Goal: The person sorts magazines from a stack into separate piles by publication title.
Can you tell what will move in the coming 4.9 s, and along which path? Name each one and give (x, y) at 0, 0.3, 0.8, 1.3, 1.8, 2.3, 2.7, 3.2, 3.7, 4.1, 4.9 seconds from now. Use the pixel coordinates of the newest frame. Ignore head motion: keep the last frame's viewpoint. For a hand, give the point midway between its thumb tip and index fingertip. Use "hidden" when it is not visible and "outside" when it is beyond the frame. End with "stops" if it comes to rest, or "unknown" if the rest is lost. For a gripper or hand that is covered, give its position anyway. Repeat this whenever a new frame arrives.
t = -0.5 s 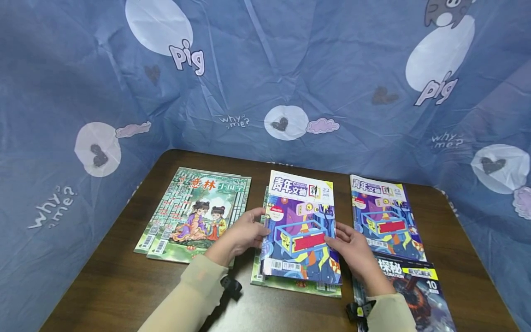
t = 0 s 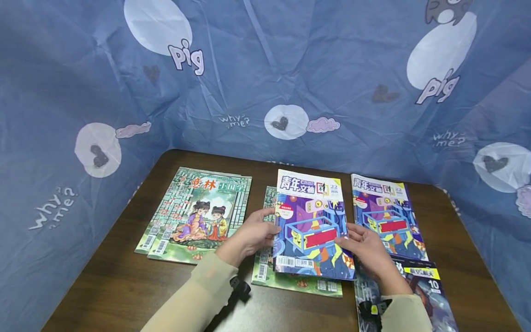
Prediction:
purple illustrated magazine: (312, 223) (322, 223) (341, 222) (359, 218) (375, 216) (385, 215) (390, 214) (396, 216) (397, 218) (395, 218) (392, 219)
left hand: (278, 218) (287, 216) (305, 211) (325, 207) (342, 208) (349, 210) (355, 210) (360, 215) (358, 221) (351, 217) (348, 206)
right hand: (334, 226) (344, 227) (360, 225) (375, 223) (388, 220) unknown

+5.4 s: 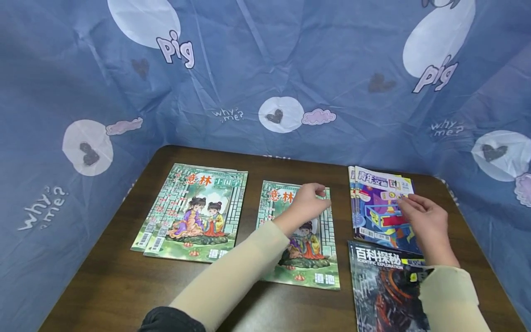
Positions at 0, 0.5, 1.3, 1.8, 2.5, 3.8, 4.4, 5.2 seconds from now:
green magazine with two cartoon girls: (296, 233) (296, 233) (296, 233) (296, 233) (296, 233) (296, 232) (294, 224) (290, 220)
left hand: (322, 193) (285, 190) (250, 203) (251, 208) (257, 215) (265, 226) (259, 216) (249, 211)
right hand: (396, 194) (369, 194) (341, 208) (332, 213) (328, 219) (326, 223) (324, 222) (319, 223)

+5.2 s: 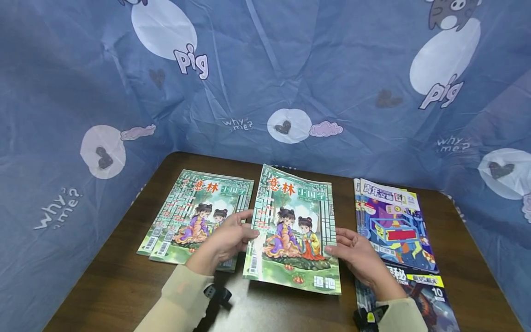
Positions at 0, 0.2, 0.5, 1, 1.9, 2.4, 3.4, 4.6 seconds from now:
green magazine with two cartoon girls: (295, 230) (290, 228) (280, 227) (264, 222) (235, 220) (220, 219) stops
left hand: (255, 219) (250, 218) (241, 217) (226, 214) (198, 213) (187, 213) (181, 219) (210, 201)
right hand: (324, 234) (320, 234) (312, 231) (295, 225) (266, 223) (249, 223) (244, 224) (274, 212)

